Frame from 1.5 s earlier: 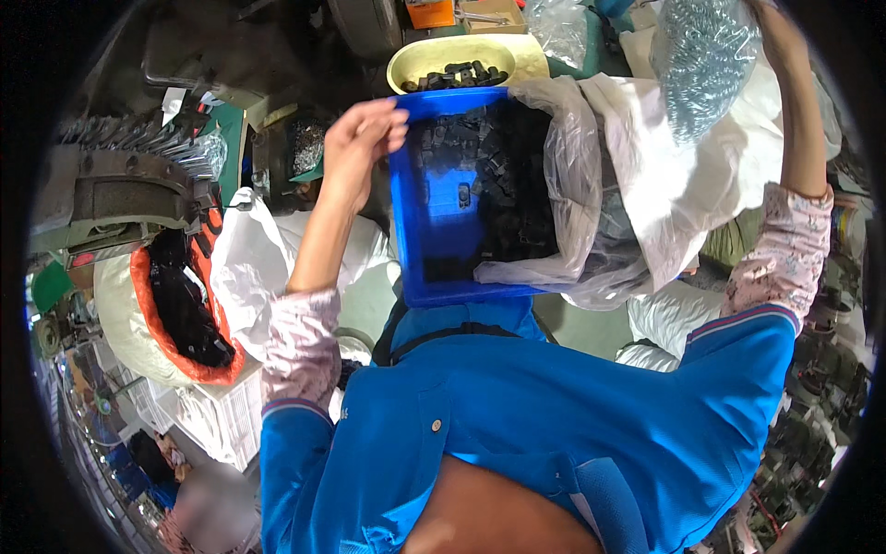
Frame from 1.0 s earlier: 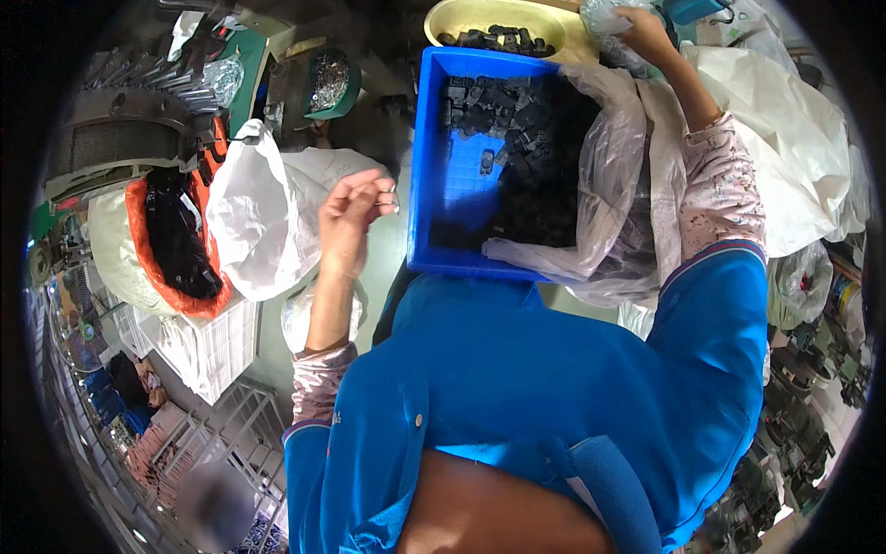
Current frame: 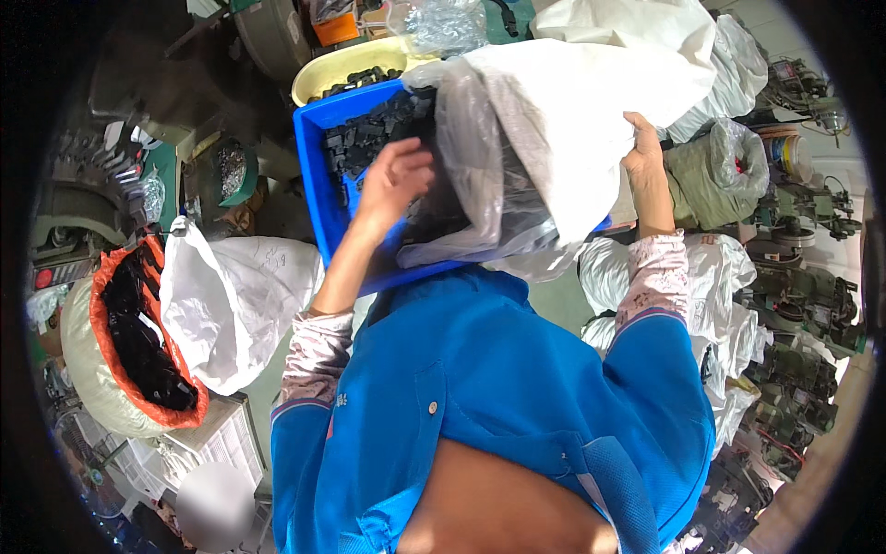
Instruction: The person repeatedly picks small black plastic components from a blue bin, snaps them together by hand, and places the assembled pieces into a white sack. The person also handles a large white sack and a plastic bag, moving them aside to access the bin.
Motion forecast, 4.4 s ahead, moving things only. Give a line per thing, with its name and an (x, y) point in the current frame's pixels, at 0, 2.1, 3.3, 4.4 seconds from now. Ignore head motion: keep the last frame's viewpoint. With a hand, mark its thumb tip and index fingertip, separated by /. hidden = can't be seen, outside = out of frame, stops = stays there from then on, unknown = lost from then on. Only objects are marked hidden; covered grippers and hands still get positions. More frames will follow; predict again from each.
large white woven sack: (595, 111) (655, 122) (606, 57) (634, 81)
translucent plastic liner bag: (478, 166) (492, 204) (416, 169) (487, 165)
left hand: (426, 174)/(418, 143) (785, 109)/outside (314, 127)/(320, 118) (406, 220)/(377, 175)
right hand: (623, 110)/(613, 106) (593, 129)/(580, 118) (391, 42)/(377, 28) (697, 18)/(689, 2)

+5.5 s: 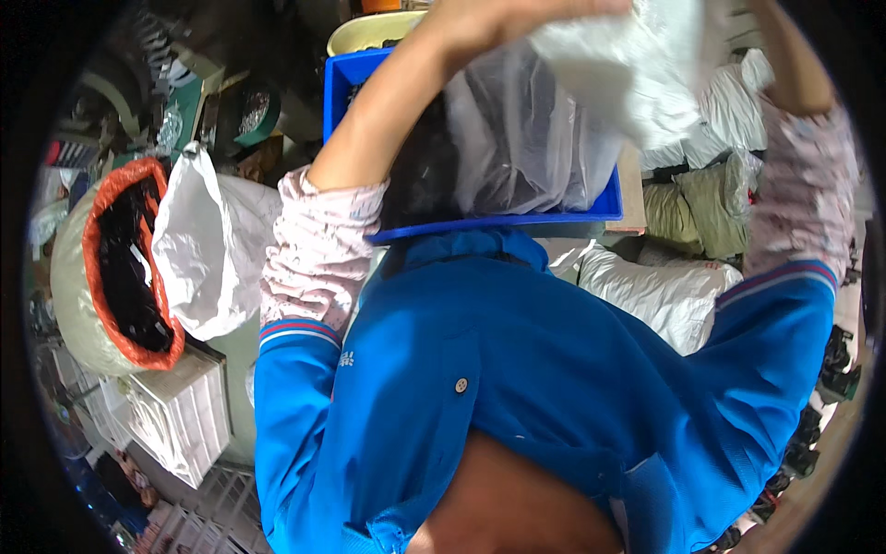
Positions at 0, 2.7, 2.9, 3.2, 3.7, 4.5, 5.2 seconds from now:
large white woven sack: (637, 62) hidden hidden (764, 204) (708, 238) (787, 295) (765, 332)
translucent plastic liner bag: (526, 132) (687, 120) (730, 219) (692, 342) (672, 323) (742, 403) (733, 381)
right hand: outside (634, 229)/(679, 220) (671, 298)/(685, 287) (689, 430)/(694, 416) (697, 302)/(721, 289) (770, 374)/(779, 372) (706, 316)/(708, 310)

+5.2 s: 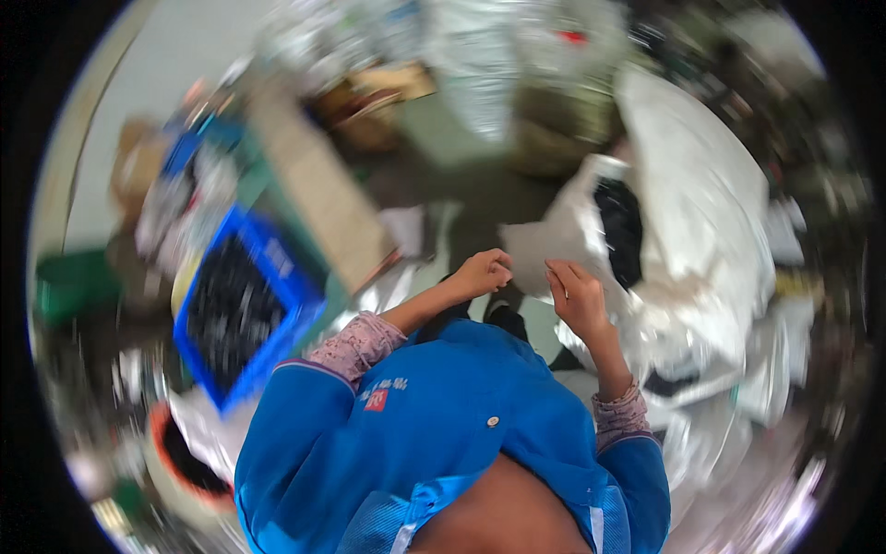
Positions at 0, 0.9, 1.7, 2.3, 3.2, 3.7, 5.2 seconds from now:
left hand: (509, 278)/(511, 265) (276, 314)/(242, 302) (254, 347)/(237, 339) (230, 375)/(213, 374) (247, 371)/(238, 363) (250, 358)/(235, 346) (255, 355)/(247, 354)
right hand: (553, 279)/(550, 269) (224, 276)/(208, 260) (231, 326)/(212, 322) (218, 369)/(205, 359) (218, 338)/(202, 329) (202, 291)/(197, 278) (217, 332)/(216, 324)

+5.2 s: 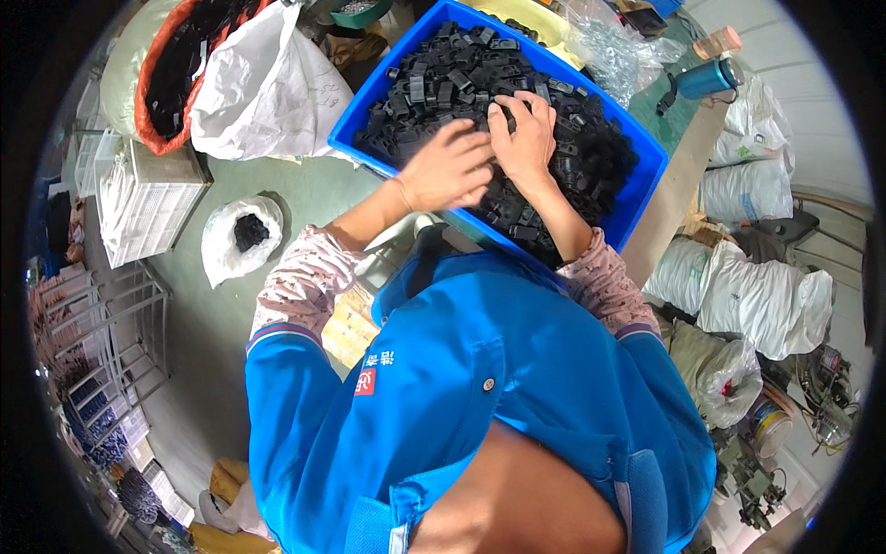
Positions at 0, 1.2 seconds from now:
left hand: (480, 190)/(479, 178) (426, 158)/(432, 129)
right hand: (496, 109)/(502, 99) (554, 26)/(555, 22)

